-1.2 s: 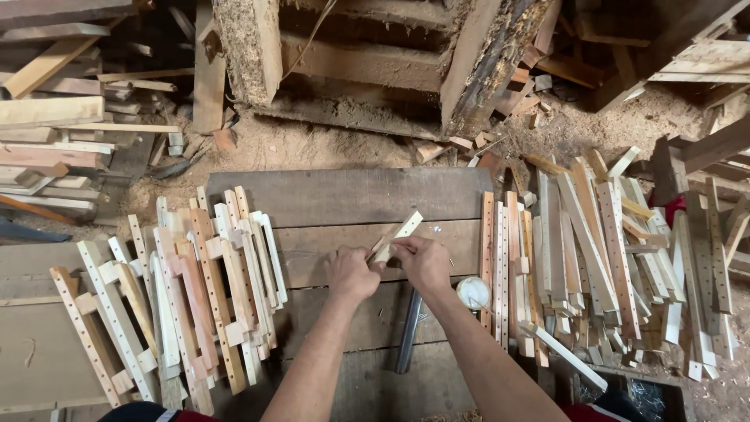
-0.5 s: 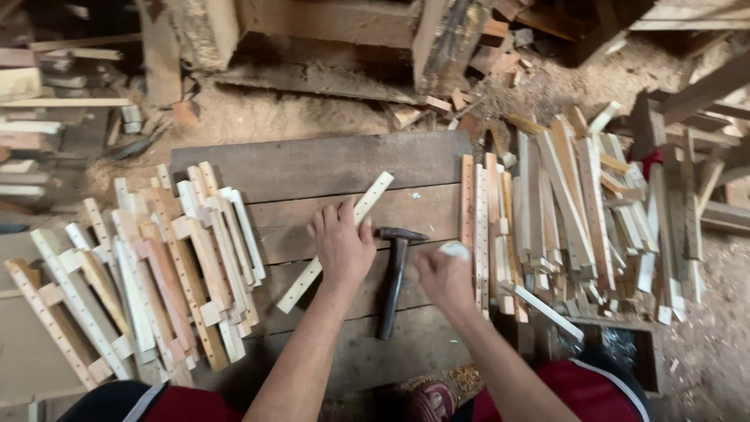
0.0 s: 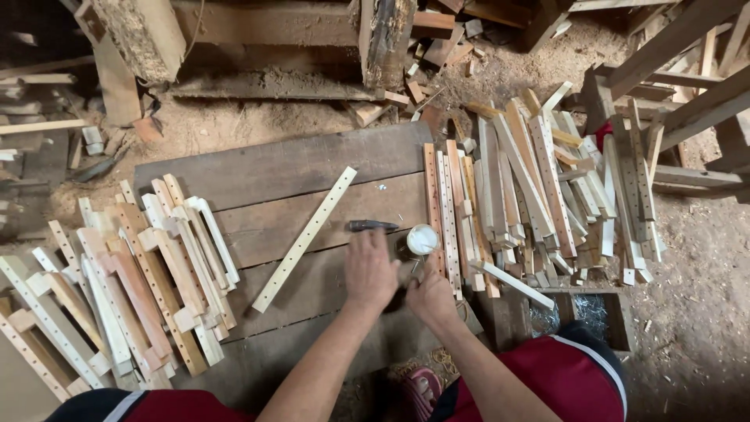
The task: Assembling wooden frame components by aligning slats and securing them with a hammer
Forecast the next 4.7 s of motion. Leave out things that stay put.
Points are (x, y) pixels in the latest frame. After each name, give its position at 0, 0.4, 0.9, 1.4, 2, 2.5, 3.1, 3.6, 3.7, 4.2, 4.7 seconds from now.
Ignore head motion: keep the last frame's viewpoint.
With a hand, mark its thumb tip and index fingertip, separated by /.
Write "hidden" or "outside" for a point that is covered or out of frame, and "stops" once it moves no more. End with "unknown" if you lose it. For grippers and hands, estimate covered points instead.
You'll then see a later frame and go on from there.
small round cup of white glue: (422, 240) (422, 239) (412, 223) (414, 225) (420, 229) (418, 230) (410, 228) (408, 226) (409, 227) (426, 216) (423, 209)
small bunch of metal nails: hidden hidden (414, 254) (422, 259) (426, 262) (426, 262) (422, 254) (415, 236) hidden hidden hidden
left hand: (395, 261)/(379, 230) (416, 253)/(421, 214) (412, 239)/(406, 199) (413, 240)/(407, 201) (421, 246)/(413, 208) (418, 247)/(411, 210) (410, 245)/(404, 206) (409, 242)/(401, 206) (412, 243)/(403, 205) (426, 235)/(420, 198) (425, 225)/(417, 189)
right hand: (410, 283)/(432, 255) (426, 284)/(432, 263) (420, 279)/(429, 242) (437, 269)/(446, 266) (425, 283)/(427, 263) (421, 289)/(442, 265) (416, 280)/(441, 264) (399, 267)/(412, 246) (401, 282)/(405, 276) (419, 266)/(427, 264) (419, 250)/(422, 242)

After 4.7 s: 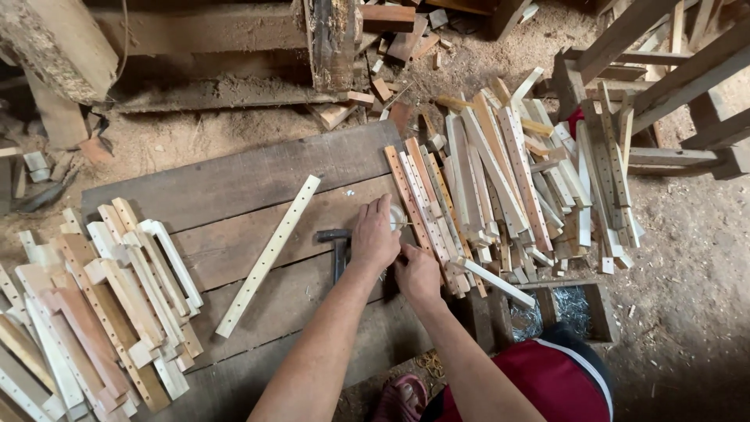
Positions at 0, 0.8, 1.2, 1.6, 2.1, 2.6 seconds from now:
small round cup of white glue: (395, 218) (389, 212) (389, 212) (401, 217) (400, 245) (411, 248)
left hand: (397, 234)/(386, 197) (364, 266)/(366, 262) (293, 262)/(295, 259) (320, 242)/(319, 240) (355, 234)/(357, 233) (270, 233)/(269, 233)
right hand: (395, 260)/(397, 250) (368, 258)/(365, 249) (352, 260)/(354, 256) (400, 235)/(399, 199) (387, 254)/(400, 214) (331, 283)/(357, 283)

